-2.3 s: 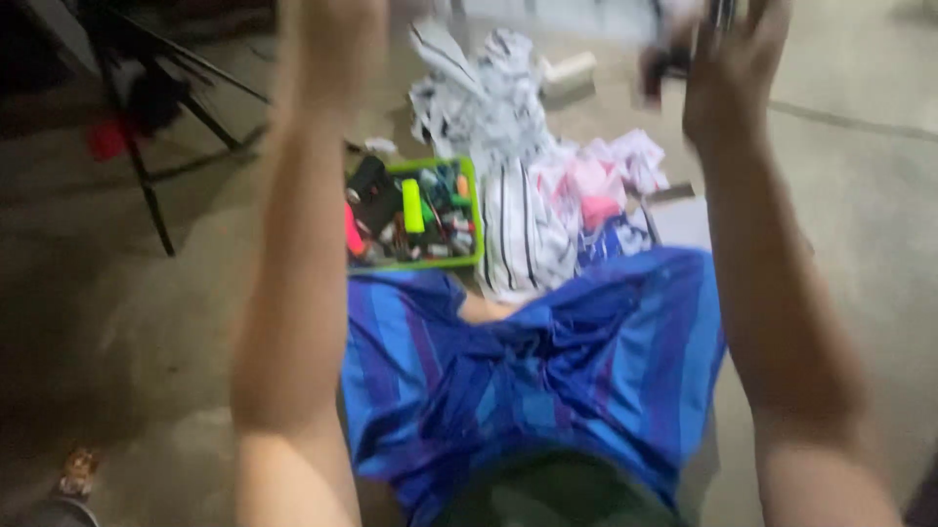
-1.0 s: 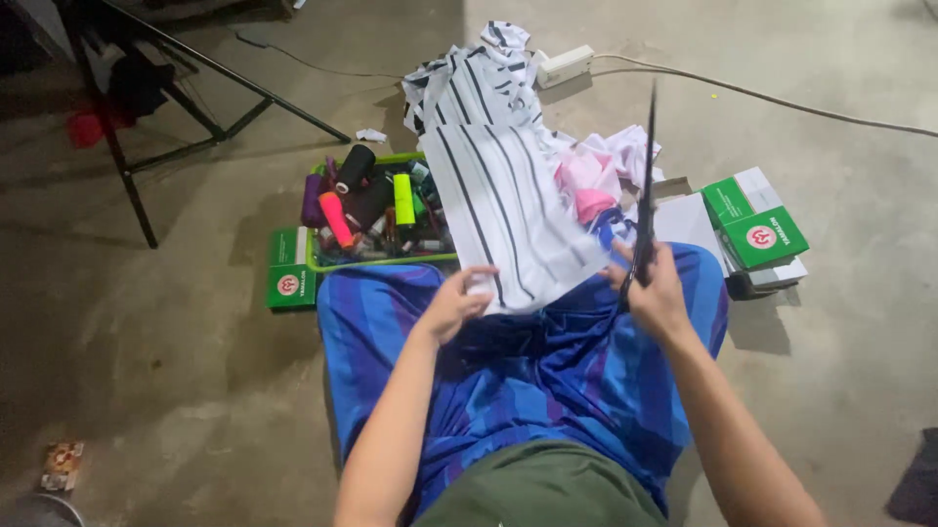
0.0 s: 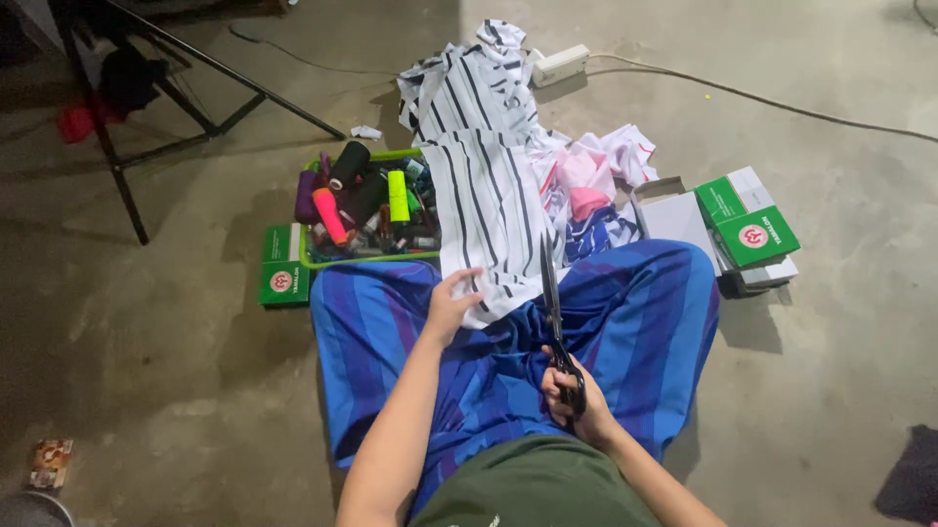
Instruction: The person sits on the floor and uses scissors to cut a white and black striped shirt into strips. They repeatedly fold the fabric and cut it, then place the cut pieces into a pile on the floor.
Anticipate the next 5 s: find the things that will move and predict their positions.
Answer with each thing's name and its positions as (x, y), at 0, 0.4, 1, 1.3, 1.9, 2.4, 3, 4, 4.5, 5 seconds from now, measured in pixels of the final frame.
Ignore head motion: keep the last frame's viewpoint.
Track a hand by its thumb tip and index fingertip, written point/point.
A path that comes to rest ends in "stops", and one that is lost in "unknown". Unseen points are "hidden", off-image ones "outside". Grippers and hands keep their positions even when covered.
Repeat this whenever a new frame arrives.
large black scissors: (557, 334) (545, 332) (701, 263) (694, 286) (593, 309) (631, 303) (593, 148) (616, 298) (602, 310) (667, 358)
white fabric piece with black stripes: (491, 222) (491, 226) (571, 287) (594, 306) (584, 324) (564, 330) (524, 322) (529, 310) (546, 332) (575, 378)
left hand: (483, 298)/(482, 273) (477, 292)/(481, 274) (538, 431)/(567, 420) (526, 298)/(529, 256) (535, 300)/(550, 269) (422, 297)/(425, 301) (488, 394)/(472, 357) (522, 381)/(512, 338) (520, 376)/(542, 364) (550, 409)/(552, 411)
right hand: (554, 379)/(542, 352) (556, 373)/(537, 354) (634, 338)/(634, 315) (675, 376)/(676, 320) (600, 386)/(594, 355) (651, 369)/(644, 332) (595, 219)/(611, 193) (581, 362)/(587, 342) (584, 399)/(581, 364) (672, 490)/(652, 425)

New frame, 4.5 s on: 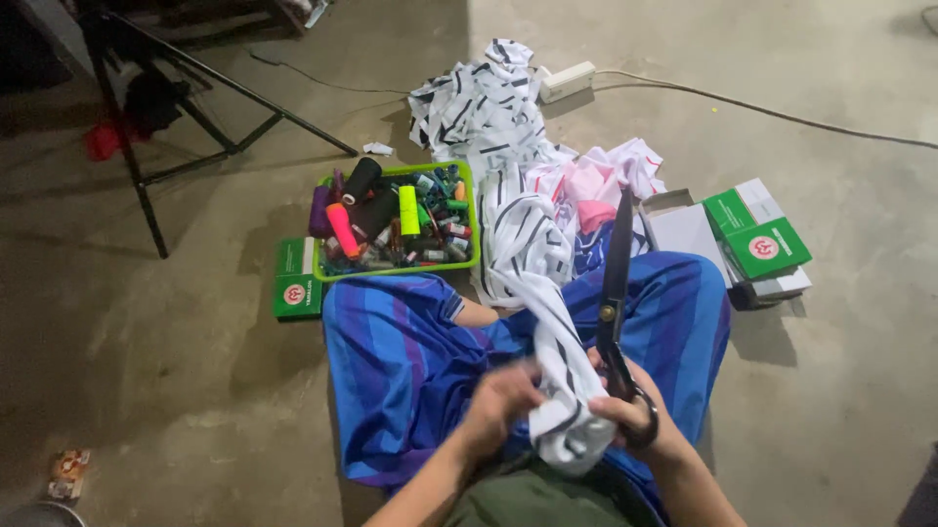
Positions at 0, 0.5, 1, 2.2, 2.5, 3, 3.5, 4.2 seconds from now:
large black scissors: (610, 315) (674, 360) (638, 205) (675, 228) (660, 278) (634, 302) (593, 319) (596, 316)
white fabric piece with black stripes: (554, 337) (583, 382) (537, 174) (519, 229) (520, 235) (521, 241) stops
left hand: (529, 380)/(551, 369) (559, 414)/(562, 417) (487, 116)/(459, 114) (520, 306)/(516, 311) (521, 323)/(521, 316) (513, 339)/(489, 306) (523, 350)/(520, 314) (518, 374)/(539, 351)
right hand: (593, 403)/(590, 368) (682, 490)/(661, 427) (583, 295)/(600, 263) (627, 289)/(648, 272) (621, 323)/(636, 311) (611, 357)/(617, 330) (561, 355)/(577, 346) (571, 361)/(580, 347)

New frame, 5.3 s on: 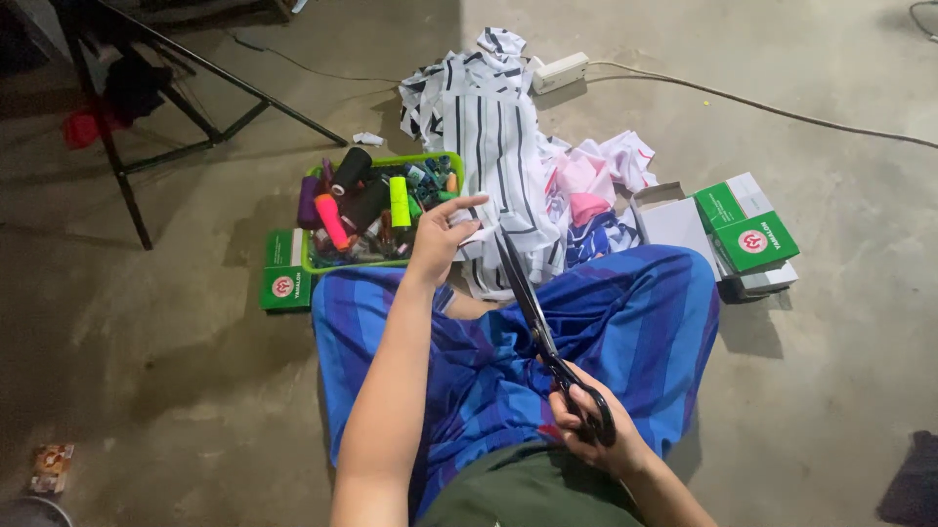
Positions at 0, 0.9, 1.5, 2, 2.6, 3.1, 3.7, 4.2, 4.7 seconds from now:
left hand: (480, 222)/(486, 197) (463, 234)/(474, 221) (467, 232)/(466, 202) (482, 232)/(478, 196) (482, 233)/(474, 197) (502, 248)/(494, 201) (502, 246)/(501, 204) (514, 259)/(504, 201) (515, 262)/(503, 202)
right hand: (574, 387)/(541, 363) (570, 389)/(539, 362) (565, 392)/(530, 363) (565, 398)/(528, 369) (561, 406)/(527, 372) (559, 410)/(533, 365) (558, 416)/(537, 363) (562, 418)/(536, 362) (553, 412)/(538, 362)

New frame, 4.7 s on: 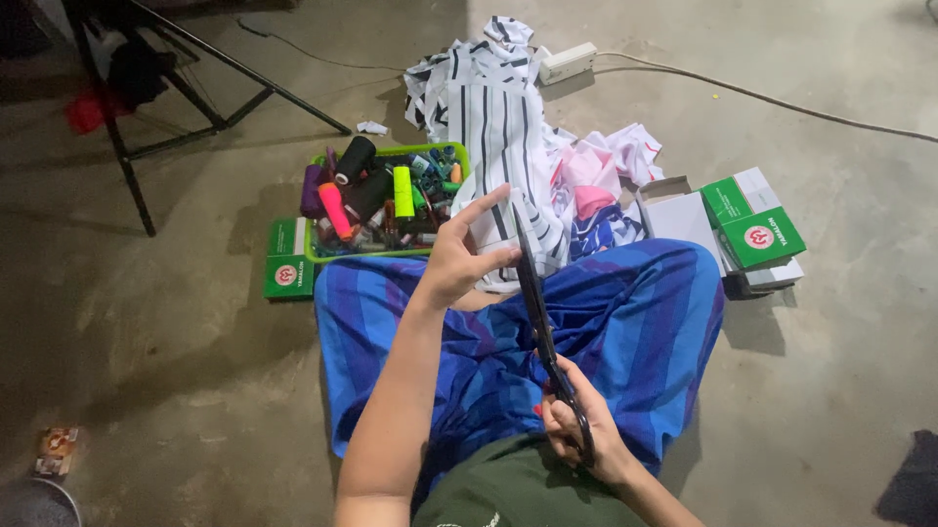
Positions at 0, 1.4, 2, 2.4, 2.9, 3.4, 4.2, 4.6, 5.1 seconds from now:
white fabric piece with black stripes: (507, 179) (507, 178) (506, 179) (510, 187) (512, 193) (512, 194) (512, 195) (510, 200) (507, 185)

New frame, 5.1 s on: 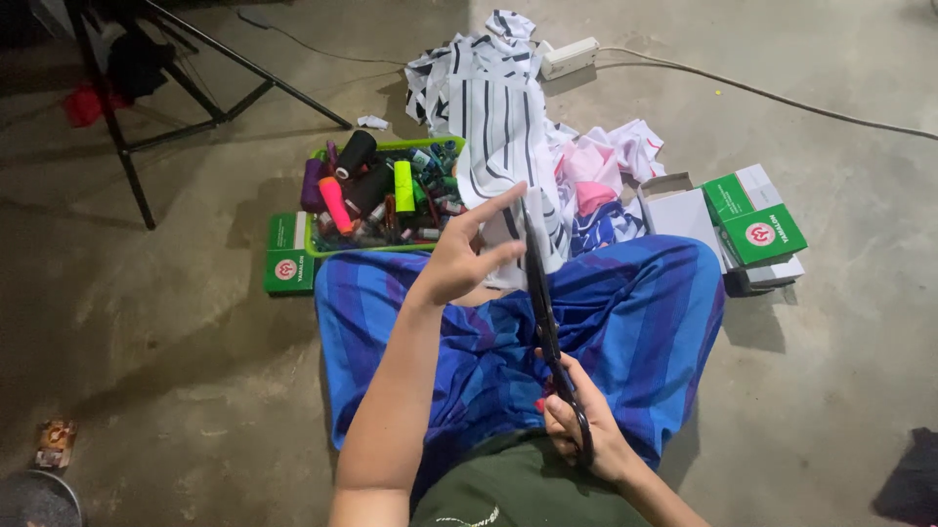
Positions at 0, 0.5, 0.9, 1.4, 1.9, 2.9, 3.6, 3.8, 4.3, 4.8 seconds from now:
white fabric piece with black stripes: (507, 179) (509, 187) (512, 194) (513, 199) (507, 175) (508, 185) (513, 191) stops
left hand: (522, 247)/(525, 188) (515, 241)/(507, 164) (532, 264)/(518, 169) (539, 269)/(526, 174) (515, 224)/(521, 185) (508, 235)/(504, 178) (533, 258)/(506, 171) (535, 263)/(512, 180) (535, 267)/(510, 184) (511, 228)/(507, 186)

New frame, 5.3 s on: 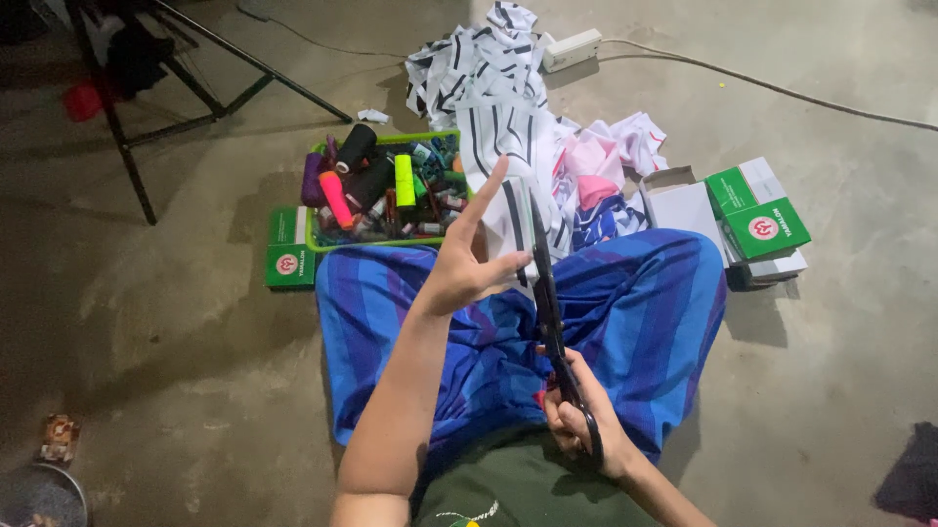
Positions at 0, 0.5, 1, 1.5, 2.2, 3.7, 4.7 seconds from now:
left hand: (526, 252)/(504, 163) (535, 258)/(507, 167) (525, 248)/(516, 179) (517, 240)/(506, 168) (500, 218)/(508, 188) (530, 251)/(510, 174) (534, 255)/(513, 161)
right hand: (562, 408)/(539, 353) (559, 402)/(543, 352) (548, 395)/(541, 351) (558, 404)/(540, 353) (560, 406)/(534, 358) (550, 396)/(545, 352) (563, 404)/(542, 352)

